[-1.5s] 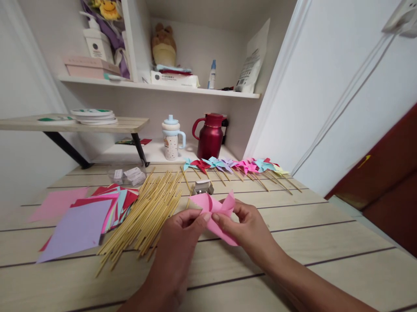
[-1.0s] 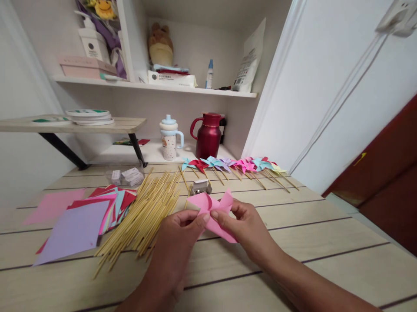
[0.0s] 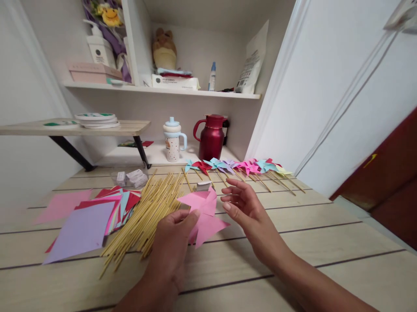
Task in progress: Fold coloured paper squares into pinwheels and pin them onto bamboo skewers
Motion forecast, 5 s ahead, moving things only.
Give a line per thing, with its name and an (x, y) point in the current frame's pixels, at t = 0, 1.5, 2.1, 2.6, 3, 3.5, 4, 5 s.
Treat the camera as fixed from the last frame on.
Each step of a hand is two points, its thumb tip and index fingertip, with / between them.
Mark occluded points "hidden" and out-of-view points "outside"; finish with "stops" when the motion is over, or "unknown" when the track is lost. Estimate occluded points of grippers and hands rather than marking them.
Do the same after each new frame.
pink paper pinwheel: (204, 215) (216, 217) (215, 218) (203, 213) (194, 204) (202, 205) (206, 203) (210, 205)
left hand: (206, 209)/(202, 222) (216, 215)/(215, 231) (216, 219)/(216, 229) (201, 207)/(202, 214) (192, 198)/(194, 202) (203, 206)/(205, 216) (208, 209)/(208, 222) (210, 209)/(211, 221)
right hand: (227, 202)/(229, 182) (221, 209)/(224, 215) (217, 214)/(216, 214) (229, 201)/(225, 190) (213, 224)/(204, 219) (216, 217)/(216, 221) (214, 213)/(222, 219) (216, 214)/(225, 220)

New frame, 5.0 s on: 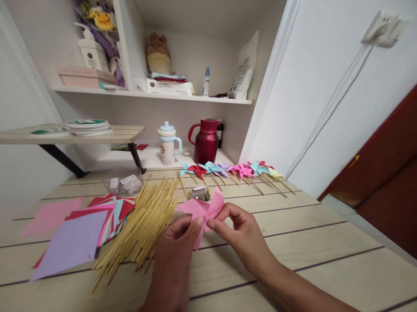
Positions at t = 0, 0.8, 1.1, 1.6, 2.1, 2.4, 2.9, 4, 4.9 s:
pink paper pinwheel: (204, 213) (202, 215) (194, 214) (211, 227) (214, 227) (213, 231) (205, 221) (209, 228) (196, 213)
left hand: (204, 218)/(206, 229) (203, 219)/(203, 230) (196, 216)/(196, 228) (213, 231)/(212, 240) (211, 228)/(210, 243) (213, 228)/(209, 244) (204, 218)/(204, 228) (211, 224)/(210, 239) (195, 212)/(198, 221)
right hand: (210, 222)/(219, 227) (207, 224)/(217, 231) (220, 211)/(217, 214) (220, 206)/(213, 200) (214, 222)/(211, 208) (212, 223)/(210, 210) (214, 218)/(207, 207) (210, 225)/(211, 229) (210, 228)/(208, 231)

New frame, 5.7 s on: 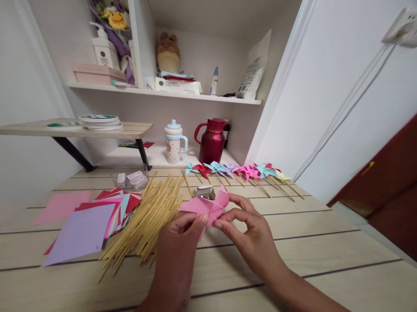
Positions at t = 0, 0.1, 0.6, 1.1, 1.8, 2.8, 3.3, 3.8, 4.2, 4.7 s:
pink paper pinwheel: (208, 211) (209, 210) (208, 210) (208, 210) (205, 211) (213, 216) (214, 215) (216, 221) (217, 221) (218, 224)
left hand: (207, 216)/(206, 231) (208, 215)/(207, 230) (208, 215)/(205, 232) (208, 215)/(208, 230) (206, 217)/(207, 230) (214, 218)/(211, 234) (216, 220)/(214, 231) (211, 227)/(198, 238) (214, 224)/(208, 238) (216, 227)/(215, 238)
right hand: (217, 220)/(218, 226) (217, 220)/(219, 227) (216, 221)/(221, 230) (217, 220)/(220, 228) (213, 222)/(218, 230) (216, 220)/(214, 223) (216, 220)/(217, 224) (233, 198)/(219, 198) (220, 213)/(216, 208) (227, 205)/(221, 214)

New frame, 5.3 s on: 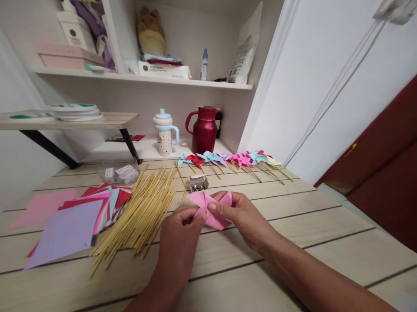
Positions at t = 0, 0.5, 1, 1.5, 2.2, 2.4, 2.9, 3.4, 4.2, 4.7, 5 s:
pink paper pinwheel: (210, 210) (212, 212) (211, 211) (201, 208) (206, 209) (207, 211) (207, 213) (209, 212) (209, 194) (206, 199) (207, 201)
left hand: (207, 212)/(209, 222) (209, 213)/(210, 222) (209, 211)/(210, 222) (202, 211)/(200, 222) (204, 213)/(206, 218) (207, 215)/(210, 222) (206, 215)/(208, 222) (209, 214)/(210, 220) (205, 201)/(205, 198) (211, 204)/(211, 197) (208, 203)/(210, 202)
right hand: (210, 206)/(212, 209) (211, 207)/(214, 211) (213, 212)/(215, 212) (218, 190)/(209, 188) (214, 205)/(208, 206) (212, 213)/(212, 217) (213, 214)/(216, 218) (214, 213)/(213, 215) (216, 195)/(217, 202) (214, 200)/(216, 205) (212, 203)/(214, 208)

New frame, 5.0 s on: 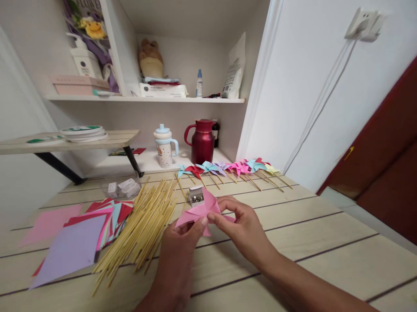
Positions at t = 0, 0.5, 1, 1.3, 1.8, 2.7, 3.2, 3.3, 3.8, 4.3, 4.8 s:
pink paper pinwheel: (205, 212) (199, 212) (189, 209) (179, 207) (162, 201) (166, 203) (168, 201) stops
left hand: (206, 215)/(208, 214) (202, 214)/(202, 214) (189, 212)/(185, 209) (178, 211)/(173, 204) (164, 204)/(159, 199) (168, 206)/(166, 210) (169, 205)/(168, 205) (170, 205)/(169, 206) (172, 205)/(173, 206) stops
right hand: (210, 215)/(212, 219) (213, 208)/(208, 211) (226, 188)/(218, 190) (219, 193)/(215, 197) (214, 198)/(211, 198) (197, 191)/(199, 190) (204, 192)/(205, 199) (204, 192)/(205, 200) (196, 196)/(196, 200) (198, 191)/(199, 194) (201, 188)/(202, 192)

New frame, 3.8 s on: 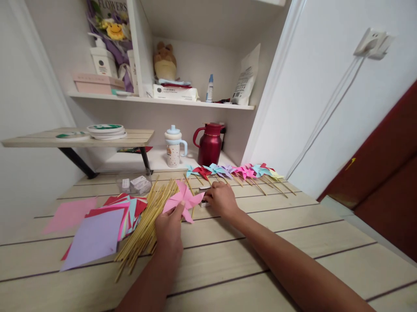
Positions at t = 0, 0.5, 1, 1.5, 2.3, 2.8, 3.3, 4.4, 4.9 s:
right hand: (205, 196)/(205, 200) (207, 191)/(208, 194) (210, 189)/(211, 192) (208, 196)/(207, 200) (208, 191)/(209, 187) (207, 195)/(204, 197) (205, 197)/(201, 199) (216, 215)/(212, 219) (219, 216)/(213, 216)

